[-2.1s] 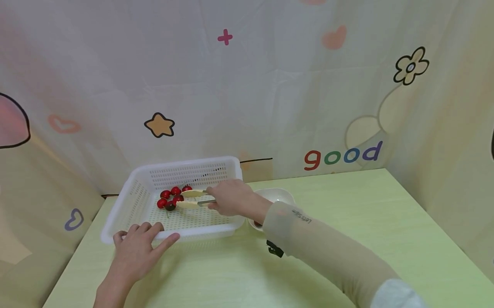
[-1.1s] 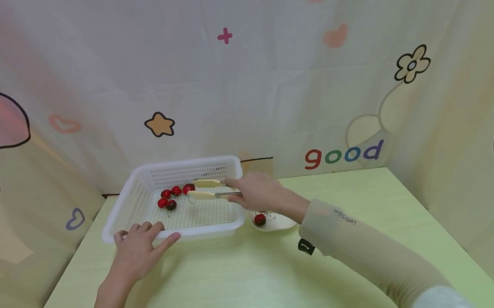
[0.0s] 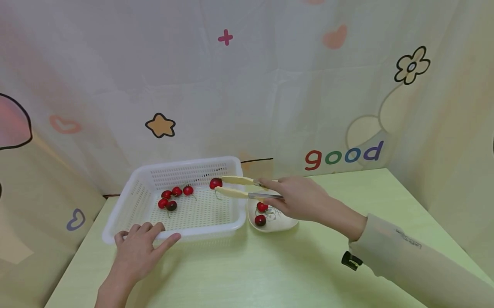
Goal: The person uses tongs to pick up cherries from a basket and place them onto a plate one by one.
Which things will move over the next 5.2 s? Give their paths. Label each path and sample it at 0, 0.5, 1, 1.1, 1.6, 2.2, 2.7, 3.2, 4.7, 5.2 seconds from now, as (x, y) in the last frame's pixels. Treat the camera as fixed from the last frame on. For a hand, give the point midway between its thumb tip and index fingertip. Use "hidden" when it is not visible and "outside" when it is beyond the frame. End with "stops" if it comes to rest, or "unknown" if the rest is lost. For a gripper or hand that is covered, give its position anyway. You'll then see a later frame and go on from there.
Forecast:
yellow-tipped metal tongs: (253, 188) (273, 187) (288, 191) (289, 193) (290, 202) (287, 205) (287, 206) (287, 203) (257, 181) (238, 181)
red cherry: (215, 184) (236, 178) (251, 181) (253, 183) (256, 195) (254, 198) (256, 202) stops
right hand: (262, 191) (281, 189) (295, 193) (296, 195) (296, 203) (294, 205) (294, 206) (293, 203) (264, 183) (247, 183)

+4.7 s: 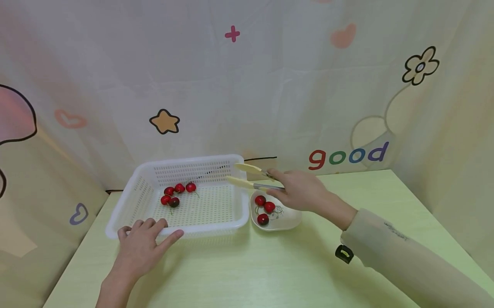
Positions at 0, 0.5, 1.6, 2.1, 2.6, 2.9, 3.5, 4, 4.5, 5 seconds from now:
yellow-tipped metal tongs: (261, 180) (242, 180) (211, 183) (209, 186) (209, 187) (209, 188) (208, 190) (208, 187) (211, 186) (217, 184)
right hand: (268, 182) (251, 181) (220, 185) (221, 192) (220, 193) (220, 194) (219, 194) (218, 190) (219, 188) (227, 187)

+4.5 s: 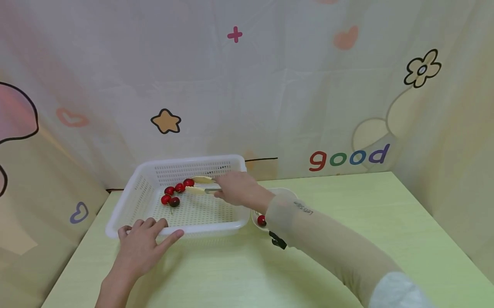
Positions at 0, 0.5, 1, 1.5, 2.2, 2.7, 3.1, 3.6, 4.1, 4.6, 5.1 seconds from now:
yellow-tipped metal tongs: (211, 186) (217, 184) (230, 179) (243, 180) (267, 181) (287, 189) (292, 199) (292, 213) (291, 213) (291, 204) (284, 189)
red cherry: (189, 183) (192, 180) (202, 174) (213, 172) (235, 170) (256, 175) (260, 186) (263, 206) (264, 211) stops
right hand: (220, 189) (228, 188) (240, 182) (253, 184) (274, 184) (294, 191) (299, 200) (299, 212) (299, 212) (298, 204) (291, 191)

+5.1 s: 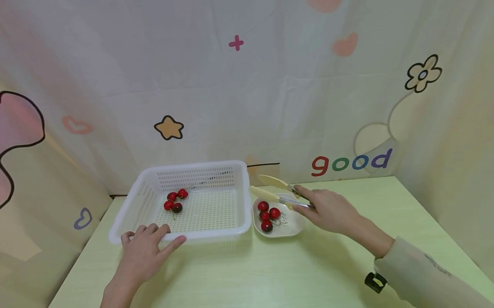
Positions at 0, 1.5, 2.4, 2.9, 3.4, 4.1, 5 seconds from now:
yellow-tipped metal tongs: (286, 194) (230, 190) (205, 200) (201, 205) (197, 206) (197, 203) (205, 199)
right hand: (293, 195) (240, 190) (216, 202) (213, 205) (210, 206) (210, 205) (218, 202)

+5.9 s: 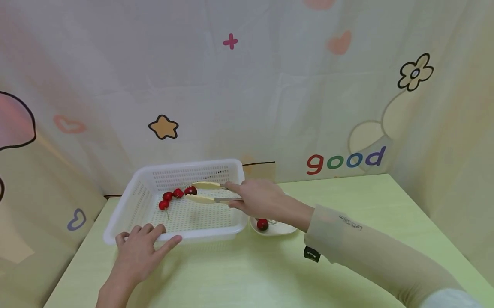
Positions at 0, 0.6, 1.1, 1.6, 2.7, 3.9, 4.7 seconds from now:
yellow-tipped metal tongs: (220, 192) (241, 189) (259, 188) (280, 192) (306, 206) (299, 199) (275, 183)
dark red cherry: (191, 192) (209, 184) (227, 182) (247, 184) (277, 202) (278, 206) (278, 206)
right hand: (231, 195) (251, 191) (269, 191) (288, 194) (312, 206) (306, 199) (283, 186)

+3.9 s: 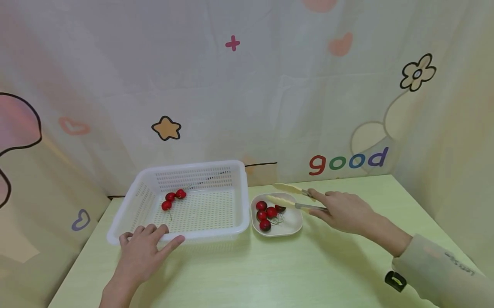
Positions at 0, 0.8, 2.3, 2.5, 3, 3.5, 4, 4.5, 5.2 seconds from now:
yellow-tipped metal tongs: (301, 199) (277, 183) (220, 184) (214, 184) (202, 188) (200, 192) stops
right hand: (308, 200) (285, 186) (229, 186) (223, 187) (212, 190) stops

